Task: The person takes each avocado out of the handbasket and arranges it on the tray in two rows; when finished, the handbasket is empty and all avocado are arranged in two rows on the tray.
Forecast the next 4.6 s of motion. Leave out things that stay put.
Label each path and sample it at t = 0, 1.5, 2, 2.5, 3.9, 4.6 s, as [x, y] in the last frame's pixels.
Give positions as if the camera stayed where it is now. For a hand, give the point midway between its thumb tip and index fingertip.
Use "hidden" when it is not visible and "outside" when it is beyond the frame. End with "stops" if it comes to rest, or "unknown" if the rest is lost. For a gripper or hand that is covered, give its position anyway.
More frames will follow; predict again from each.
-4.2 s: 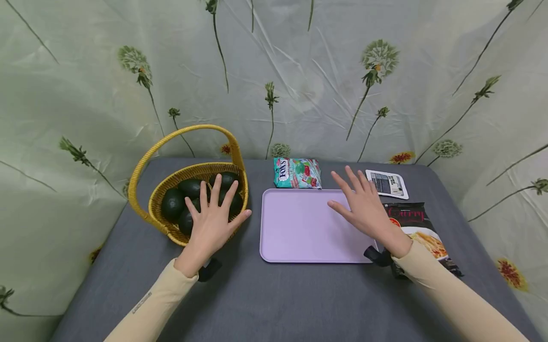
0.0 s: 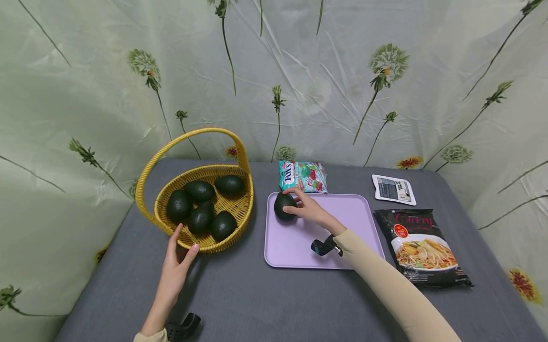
dark green avocado: [223, 226] [223, 226] [223, 226] [223, 226] [312, 195] [320, 208]
right hand: [281, 201] [259, 190] [212, 211] [210, 224] [307, 189] [314, 204]

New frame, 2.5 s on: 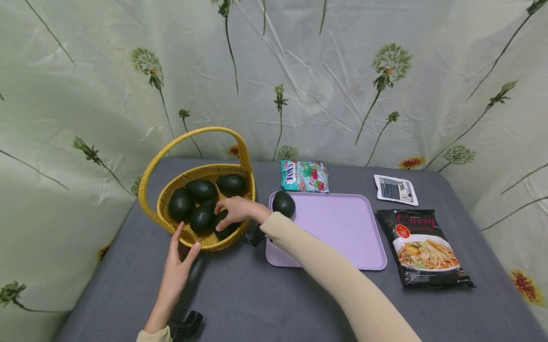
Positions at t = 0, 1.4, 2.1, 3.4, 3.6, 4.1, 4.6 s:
dark green avocado: [225, 225] [314, 195] [321, 207] stops
right hand: [212, 223] [308, 189] [315, 203] [290, 185] [263, 186] [207, 202] [194, 212]

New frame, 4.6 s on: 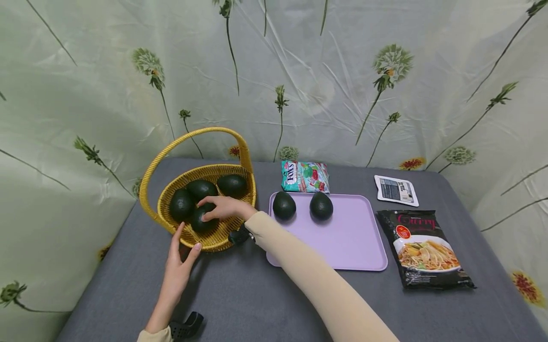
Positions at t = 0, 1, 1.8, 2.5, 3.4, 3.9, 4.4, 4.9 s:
dark green avocado: [204, 219] [268, 189] [365, 207] [362, 211] [367, 211] stops
right hand: [195, 213] [261, 184] [361, 201] [356, 205] [354, 189] [287, 183] [229, 181] [219, 188]

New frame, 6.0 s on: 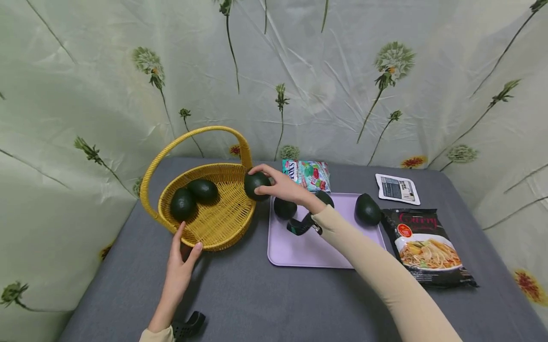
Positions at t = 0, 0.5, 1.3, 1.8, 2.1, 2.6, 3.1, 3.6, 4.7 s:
dark green avocado: [257, 185] [295, 220] [286, 243] stops
dark green avocado: [203, 191] [203, 191] [203, 191] [203, 191] [203, 191] [203, 191] [203, 191] [203, 195] [269, 187]
right hand: [248, 182] [287, 216] [278, 240] [283, 232] [284, 217] [247, 186] [205, 185] [194, 195] [260, 182]

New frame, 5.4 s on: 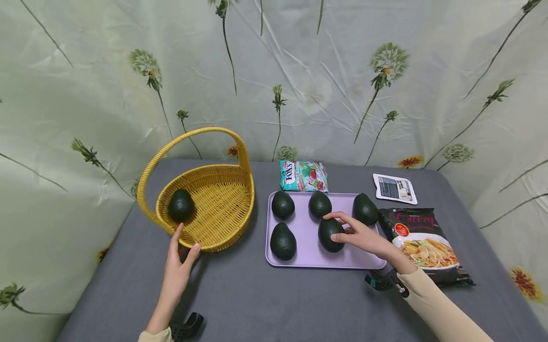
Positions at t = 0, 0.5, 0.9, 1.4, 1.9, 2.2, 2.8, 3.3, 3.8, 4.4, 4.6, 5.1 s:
dark green avocado: [331, 234] [324, 243] stops
dark green avocado: [181, 205] [181, 205] [181, 205] [181, 205] [181, 205] [181, 205] [181, 205] [180, 206] [198, 201] [256, 187] [288, 189] [369, 223]
right hand: [325, 229] [317, 238] [318, 237] [326, 227] [294, 209] [251, 199] [185, 200] [172, 210] [186, 200] [250, 182] [284, 185] [368, 218]

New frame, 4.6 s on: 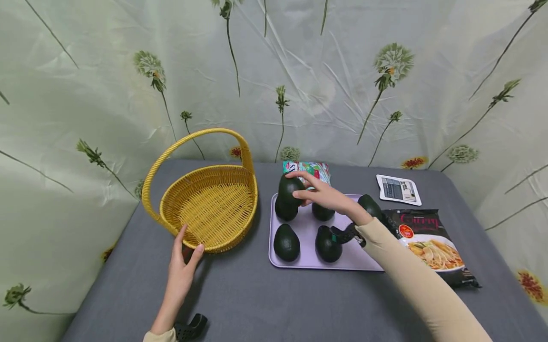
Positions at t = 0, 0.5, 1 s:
dark green avocado: [291, 190] [373, 225] [373, 246]
right hand: [287, 186] [372, 219] [371, 243]

